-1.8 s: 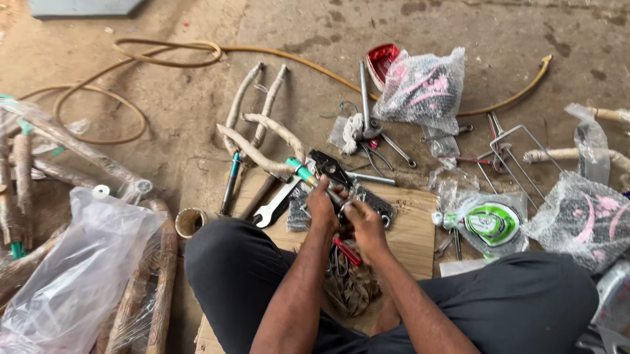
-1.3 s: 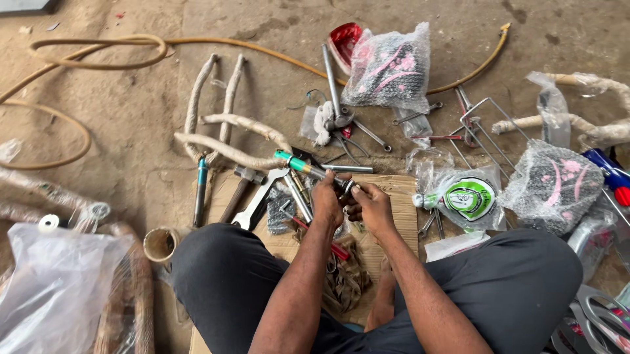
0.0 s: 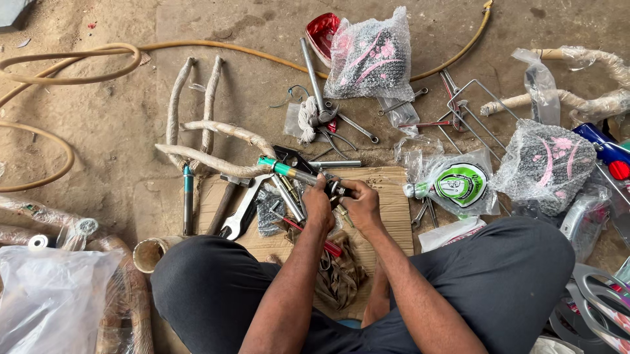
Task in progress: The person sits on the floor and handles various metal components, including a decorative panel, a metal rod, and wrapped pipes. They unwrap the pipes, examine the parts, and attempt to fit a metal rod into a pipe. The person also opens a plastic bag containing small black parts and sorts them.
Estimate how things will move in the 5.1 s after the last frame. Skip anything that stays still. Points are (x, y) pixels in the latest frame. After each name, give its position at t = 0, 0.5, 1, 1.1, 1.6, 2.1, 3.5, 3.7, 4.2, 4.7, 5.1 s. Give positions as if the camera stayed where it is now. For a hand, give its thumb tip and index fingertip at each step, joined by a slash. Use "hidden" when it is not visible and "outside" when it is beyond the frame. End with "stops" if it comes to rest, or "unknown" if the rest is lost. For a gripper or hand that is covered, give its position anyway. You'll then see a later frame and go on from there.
wrapped bicycle fork with green collar: (256, 165) (247, 168) (246, 170) (246, 170) (248, 168) (245, 169) (248, 173) (241, 169) (246, 168) (251, 167) (253, 172)
silver headset lock nut: (336, 187) (330, 188) (325, 190) (327, 191) (329, 187) (328, 191) hidden hidden (324, 182) hidden hidden
left hand: (318, 178)/(325, 180) (314, 177)/(315, 182) (316, 181)/(318, 186) (317, 183)/(318, 187) (318, 179)/(319, 182) (315, 181)/(314, 186) (318, 181)/(321, 188) (299, 167)/(309, 174) (308, 167)/(316, 172) (314, 163)/(320, 171) (318, 173)/(324, 178)
right hand: (340, 197)/(344, 183) (340, 181)/(341, 182) (327, 200)/(328, 191) (335, 185)/(338, 178) (334, 193)/(336, 184) (326, 197)/(332, 183) (330, 190)/(328, 190) (322, 176)/(320, 175) (326, 184)/(325, 177) (331, 174)/(332, 170) (336, 181)/(339, 179)

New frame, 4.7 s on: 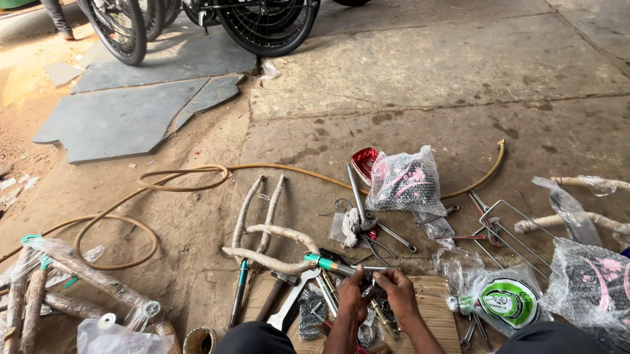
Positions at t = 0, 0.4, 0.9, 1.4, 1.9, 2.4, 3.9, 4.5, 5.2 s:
wrapped bicycle fork with green collar: (301, 262) (302, 267) (302, 262) (303, 264) (300, 267) (302, 268) (301, 272) stops
left hand: (359, 263)/(363, 271) (362, 273)/(367, 279) (364, 267)/(364, 274) (364, 265)/(366, 271) (363, 269)/(364, 277) (364, 272)/(368, 279) (362, 279)/(364, 288) stops
right hand: (374, 276)/(375, 273) (379, 283)/(382, 283) (377, 285)/(379, 275) (385, 281)/(385, 284) (380, 290)/(380, 279) (382, 286)/(384, 288) (375, 290)/(379, 280) (378, 293)/(379, 281) (380, 293)/(381, 293)

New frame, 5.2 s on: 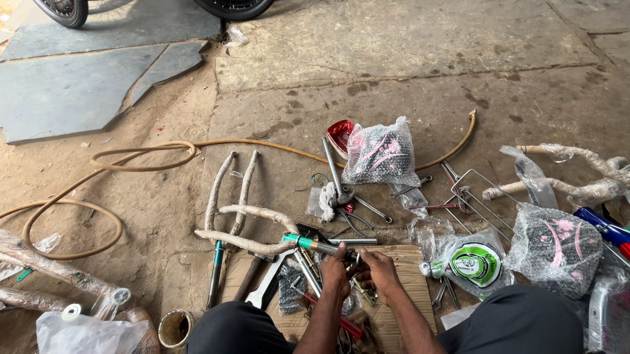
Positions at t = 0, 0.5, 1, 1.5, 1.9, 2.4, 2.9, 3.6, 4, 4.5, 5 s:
silver headset lock nut: hidden hidden (361, 258) (371, 266) hidden hidden hidden hidden hidden hidden (366, 264)
right hand: (358, 253)/(359, 253) (358, 256)/(358, 245) (353, 259)/(355, 247) (362, 266)/(362, 251) (361, 261)/(361, 249) (360, 265)/(362, 247) (364, 259)/(363, 253) (362, 267)/(363, 248) (365, 261)/(366, 250) (360, 266)/(360, 247) (364, 256)/(358, 258)

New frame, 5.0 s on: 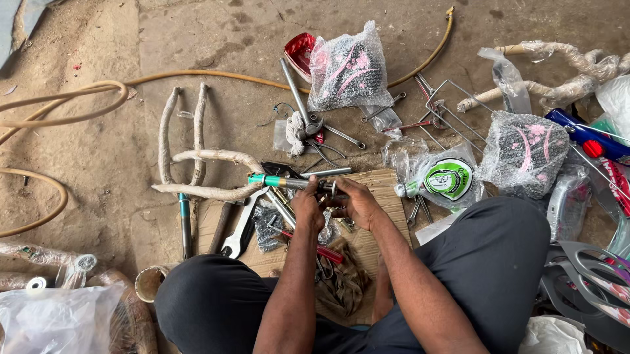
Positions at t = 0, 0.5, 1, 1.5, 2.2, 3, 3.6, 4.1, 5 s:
wrapped bicycle fork with green collar: (246, 185) (247, 184) (248, 187) (249, 187) (249, 187) (256, 186) (251, 198) (236, 162) (191, 170)
silver headset lock nut: (335, 188) (356, 206) (381, 175) stops
dark metal washer ring: hidden (325, 185) (327, 189) (332, 190) (362, 188) (361, 171) (359, 161) stops
left hand: (312, 178)/(316, 184) (311, 175)/(315, 181) (310, 180)/(318, 186) (314, 180)/(321, 184) (316, 179)/(323, 184) (322, 175)/(328, 181) (294, 188)/(299, 197) (280, 174)/(274, 178) (213, 145)/(196, 147)
right hand: (335, 180)/(330, 183) (359, 186)/(361, 181) (316, 194)/(321, 180) (318, 196)/(322, 178) (364, 189)/(373, 181) (338, 182)/(339, 180) (322, 221)/(320, 213) (297, 209)/(296, 202) (294, 170)/(296, 165)

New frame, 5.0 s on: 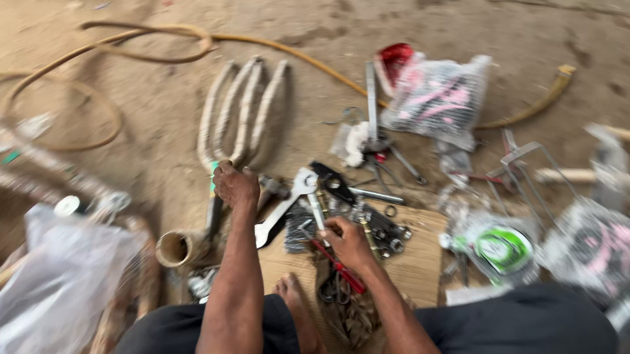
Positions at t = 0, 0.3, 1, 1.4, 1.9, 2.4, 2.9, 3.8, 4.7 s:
wrapped bicycle fork with green collar: (219, 163) (228, 172) stops
wrapped handlebar with brown paper end: (610, 135) (610, 135) (610, 135) (610, 135) (610, 135) (610, 135) outside outside (455, 166)
wrapped handlebar with white ends: (571, 176) (571, 176) (571, 176) (571, 176) (571, 176) outside outside (608, 222) (608, 222)
long part in clear plastic sleeve: (608, 167) (608, 167) (608, 167) (617, 163) (531, 171) (549, 168) stops
left hand: (247, 170)/(230, 166) (400, 220)/(397, 205) (492, 207)/(483, 199) (472, 201)/(463, 198) (515, 190)/(511, 184) (511, 191)/(507, 185) (511, 194)/(506, 188) (544, 164)/(531, 157) (475, 152)/(464, 132)
right hand: (322, 232)/(326, 225) (401, 245)/(404, 234) outside outside (597, 165)/(591, 171) outside (603, 204)/(599, 204) outside (485, 337)/(493, 299)

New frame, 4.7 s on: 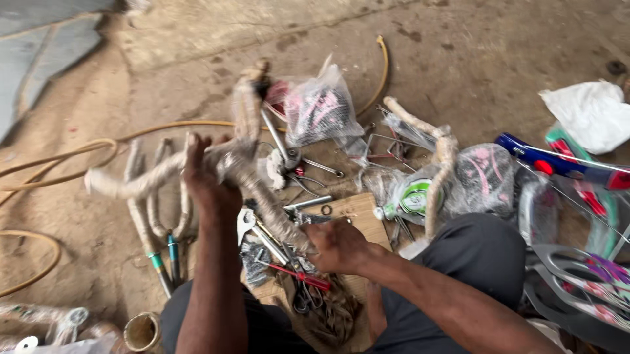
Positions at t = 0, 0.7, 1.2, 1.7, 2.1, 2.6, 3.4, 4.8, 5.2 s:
wrapped handlebar with brown paper end: (228, 155) (224, 140) (215, 127) (226, 132) (267, 143) (266, 142) (227, 140) (251, 143) (219, 138)
strip of clear plastic wrap: hidden (339, 221) (340, 189) (347, 172) (362, 158) (342, 186) (347, 168) (376, 177) (381, 301)
left hand: (199, 143)/(213, 134) (202, 126)/(214, 121) (186, 132)/(191, 135) (227, 142)/(218, 153) (278, 151)/(278, 148) (257, 152)/(271, 146) (219, 156)/(237, 150) (246, 145)/(228, 135) (207, 135)/(219, 134)
right hand: (309, 253)/(306, 227) (344, 244)/(336, 223) (349, 198)/(347, 208) (356, 181)/(356, 194) (374, 162)/(371, 165) (327, 196)/(326, 175) (347, 176)/(360, 187) (397, 150)/(386, 154) (330, 296)/(325, 282)

